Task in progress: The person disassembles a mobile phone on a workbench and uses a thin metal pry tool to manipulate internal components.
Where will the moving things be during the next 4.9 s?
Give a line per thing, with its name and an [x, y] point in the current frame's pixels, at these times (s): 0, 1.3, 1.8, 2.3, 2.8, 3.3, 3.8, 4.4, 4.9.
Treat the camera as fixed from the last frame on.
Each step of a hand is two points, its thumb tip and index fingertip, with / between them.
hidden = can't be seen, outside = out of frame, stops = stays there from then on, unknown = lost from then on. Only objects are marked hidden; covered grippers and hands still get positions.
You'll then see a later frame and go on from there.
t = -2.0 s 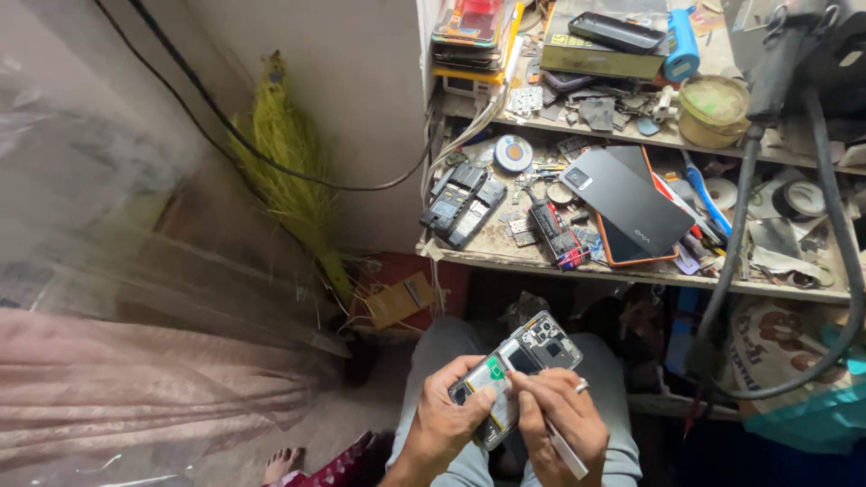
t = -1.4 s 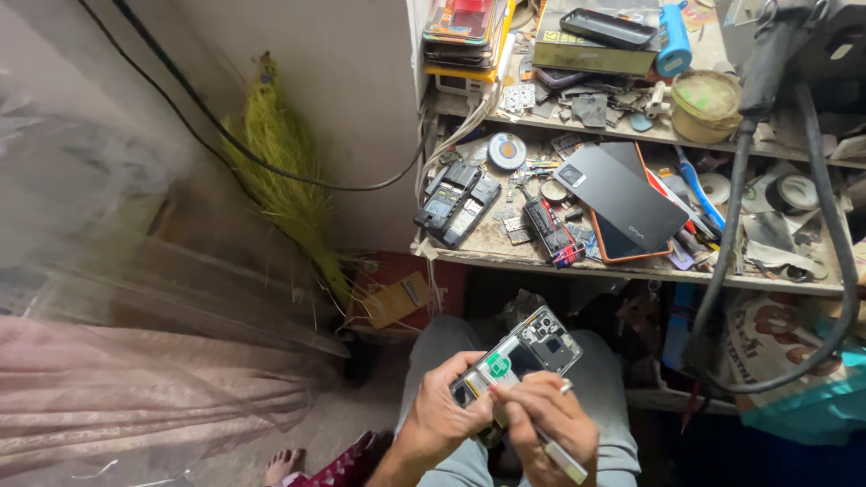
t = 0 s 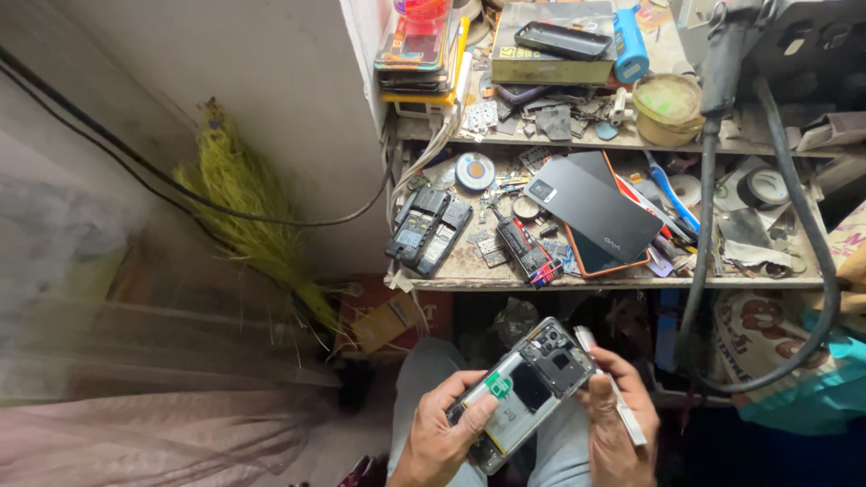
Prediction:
opened smartphone with exposed battery: [521, 395] [543, 378] [540, 379] [544, 378] [538, 378] [539, 376] [539, 375] [542, 372] [547, 369]
thin metal pry tool: [612, 387] [622, 399] [622, 418] [562, 417] [567, 411] [545, 421] [542, 427] [528, 432] [536, 418]
left hand: [493, 402]/[496, 384] [498, 400]/[514, 385] [500, 397]/[515, 383] [506, 399]/[519, 383] [499, 401]/[512, 383] [500, 401]/[512, 384] [504, 400]/[514, 381] [503, 401]/[512, 390] [506, 393]/[518, 384]
right hand: [605, 377]/[593, 348] [594, 365]/[584, 354] [613, 385]/[612, 356] [543, 402]/[544, 383] [547, 391]/[548, 374] [529, 402]/[529, 386] [528, 406]/[528, 388] [511, 411]/[507, 397] [517, 404]/[516, 388]

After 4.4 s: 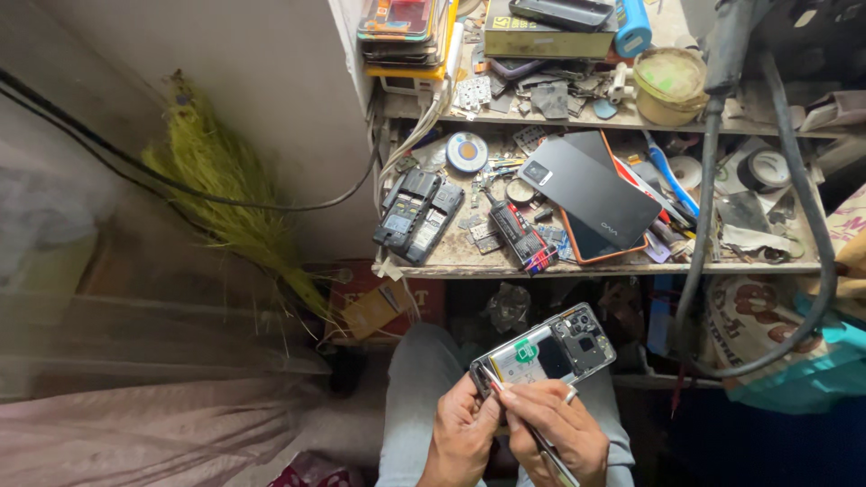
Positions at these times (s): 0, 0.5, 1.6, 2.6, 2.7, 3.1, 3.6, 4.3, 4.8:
opened smartphone with exposed battery: [543, 363] [548, 360] [545, 303] [546, 304] [546, 304] [544, 306] [543, 307] [544, 312] [545, 315]
thin metal pry tool: [529, 427] [538, 413] [529, 352] [529, 357] [530, 358] [536, 357] [528, 360] stops
left hand: [503, 393]/[511, 382] [505, 385]/[518, 375] [493, 320]/[510, 313] [494, 325]/[510, 319] [496, 326]/[510, 320] stops
right hand: [512, 405]/[507, 391] [518, 398]/[517, 382] [509, 334]/[505, 318] [510, 350]/[504, 329] [510, 350]/[504, 329] [512, 343]/[510, 327] [509, 352]/[504, 332] [510, 354]/[506, 334] [507, 345]/[505, 330]

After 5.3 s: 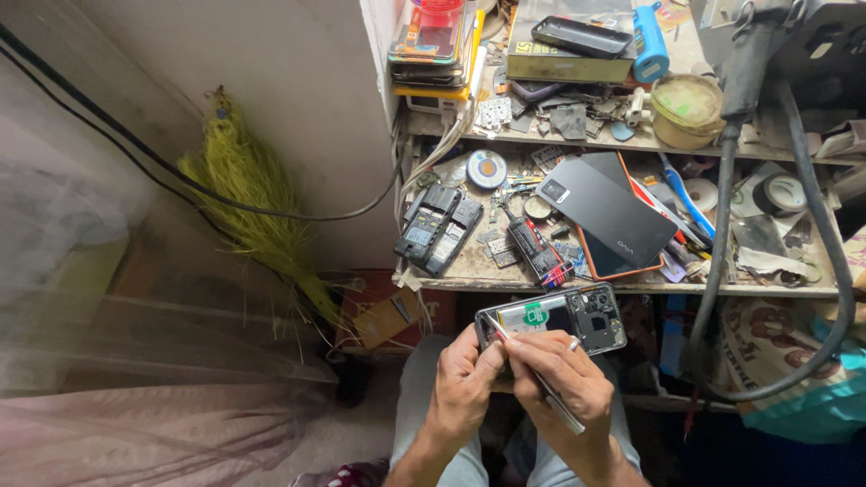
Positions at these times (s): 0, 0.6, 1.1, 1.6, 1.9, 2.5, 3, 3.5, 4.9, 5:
opened smartphone with exposed battery: [551, 327] [541, 269] [535, 267] [535, 267] [535, 267] [534, 271] [528, 284] [533, 300] [542, 386] [542, 384]
thin metal pry tool: [534, 373] [545, 301] [520, 301] [514, 297] [517, 298] [525, 302] [590, 432] [601, 431] [627, 436] [629, 434]
left hand: [501, 342]/[514, 334] [491, 283]/[508, 271] [485, 274]/[497, 269] [485, 274]/[498, 270] [485, 276]/[498, 270] [484, 281]/[497, 271] [479, 291]/[498, 281] [480, 306]/[499, 294] [491, 387]/[510, 381] [492, 386]/[511, 378]
right hand: [512, 358]/[512, 340] [528, 288]/[527, 270] [503, 290]/[500, 271] [499, 289]/[494, 269] [501, 288]/[495, 267] [505, 291]/[501, 271] [580, 433]/[560, 431] [588, 431]/[568, 429] [610, 434]/[591, 436] [611, 427]/[588, 425]

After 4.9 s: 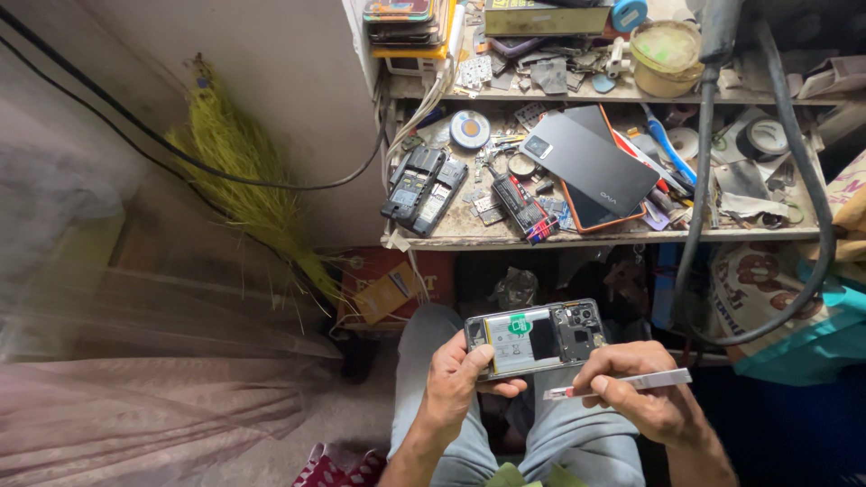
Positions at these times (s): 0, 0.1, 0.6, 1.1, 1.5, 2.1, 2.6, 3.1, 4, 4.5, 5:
opened smartphone with exposed battery: [534, 341] [535, 339] [548, 329] [551, 328] [555, 318] [568, 314] [569, 312] [558, 306] [561, 316] [562, 308] [558, 318]
thin metal pry tool: [617, 384] [618, 381] [555, 373] [553, 378] [635, 360] [723, 322] [682, 332] [676, 336] [666, 343] [670, 334] [658, 339]
left hand: [485, 344]/[504, 338] [485, 343]/[505, 335] [509, 349]/[514, 334] [511, 352]/[515, 342] [512, 336]/[523, 323] [518, 323]/[532, 311] [506, 304]/[515, 311] [478, 283]/[481, 288] [484, 291]/[475, 299] [445, 283]/[438, 292] [488, 302]/[494, 305]
right hand: [601, 383]/[583, 386] [602, 375]/[580, 376] [528, 355]/[531, 336] [524, 354]/[528, 337] [614, 330]/[611, 313] [710, 299]/[696, 283] [647, 301]/[637, 287] [628, 302]/[623, 292] [632, 311]/[628, 296] [637, 300]/[630, 287] [625, 309]/[621, 297]

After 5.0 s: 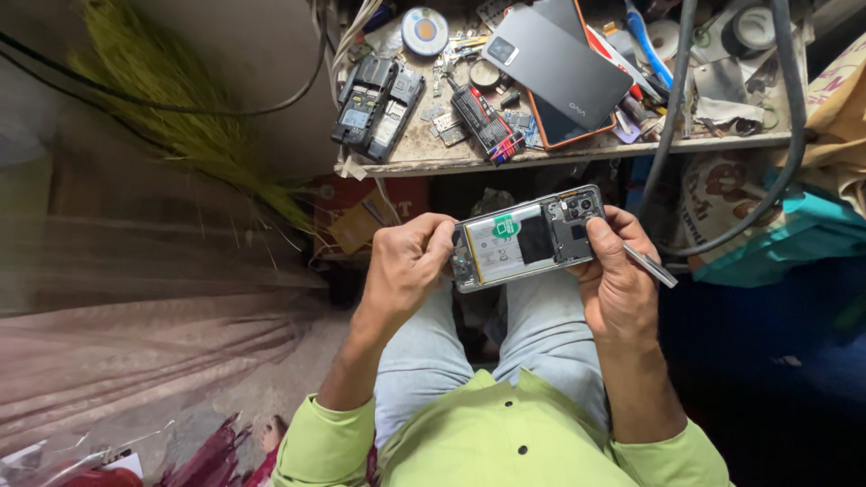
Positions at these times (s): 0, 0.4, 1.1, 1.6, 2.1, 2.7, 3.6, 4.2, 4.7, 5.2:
opened smartphone with exposed battery: [528, 238] [516, 241] [515, 257] [518, 261] [526, 256] [538, 276] [535, 276] [534, 274] [536, 272] [524, 259]
thin metal pry tool: [633, 253] [620, 253] [618, 255] [620, 256] [627, 266] [535, 309] [528, 309] [524, 306] [524, 306] [531, 295]
left hand: [450, 225]/[459, 228] [442, 237]/[447, 239] [532, 213]/[526, 205] [462, 194]/[457, 194] [488, 268]/[500, 252] [501, 287]/[506, 277] [498, 289]/[503, 276] [495, 288]/[499, 276] [495, 284]/[498, 272] [492, 275]/[495, 265]
right hand: [600, 223]/[597, 210] [585, 227]/[585, 210] [580, 236]/[578, 220] [584, 235]/[579, 221] [599, 238]/[592, 227] [509, 295]/[507, 276] [502, 298]/[499, 279] [496, 299]/[495, 279] [496, 298]/[494, 278] [503, 278]/[506, 260]

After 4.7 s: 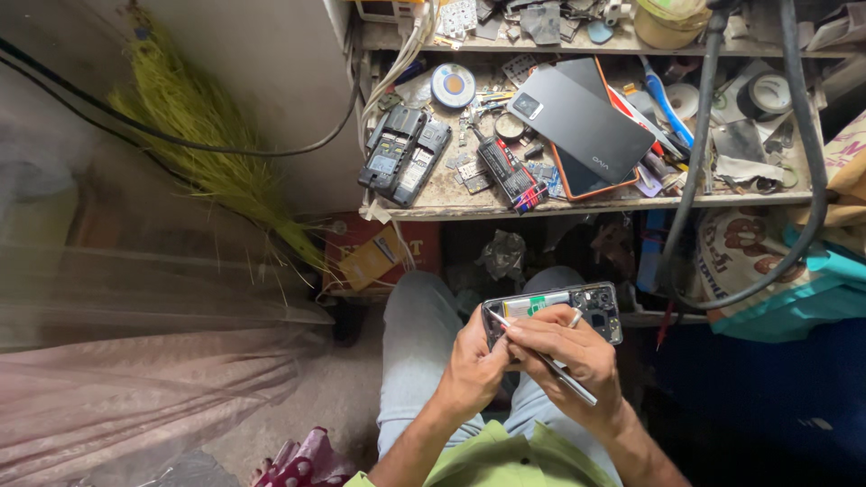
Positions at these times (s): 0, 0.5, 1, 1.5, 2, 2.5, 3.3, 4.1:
opened smartphone with exposed battery: [552, 322] [541, 308] [543, 315] [544, 310] [536, 311] [527, 317] [522, 319] [523, 328]
thin metal pry tool: [543, 357] [550, 347] [562, 346] [633, 326] [628, 321] [626, 308] [622, 299] [613, 287]
left hand: [511, 332]/[514, 320] [509, 323]/[512, 313] [509, 323]/[515, 308] [496, 307]/[508, 299] [438, 284]/[461, 291] [475, 306]/[503, 306] [452, 295]/[490, 307] [398, 333]/[395, 304]
right hand: [514, 348]/[513, 328] [522, 328]/[526, 311] [537, 335]/[531, 314] [602, 305]/[584, 292] [594, 302]/[581, 293] [596, 283]/[572, 282] [589, 280]/[569, 273] [576, 275]/[559, 268]

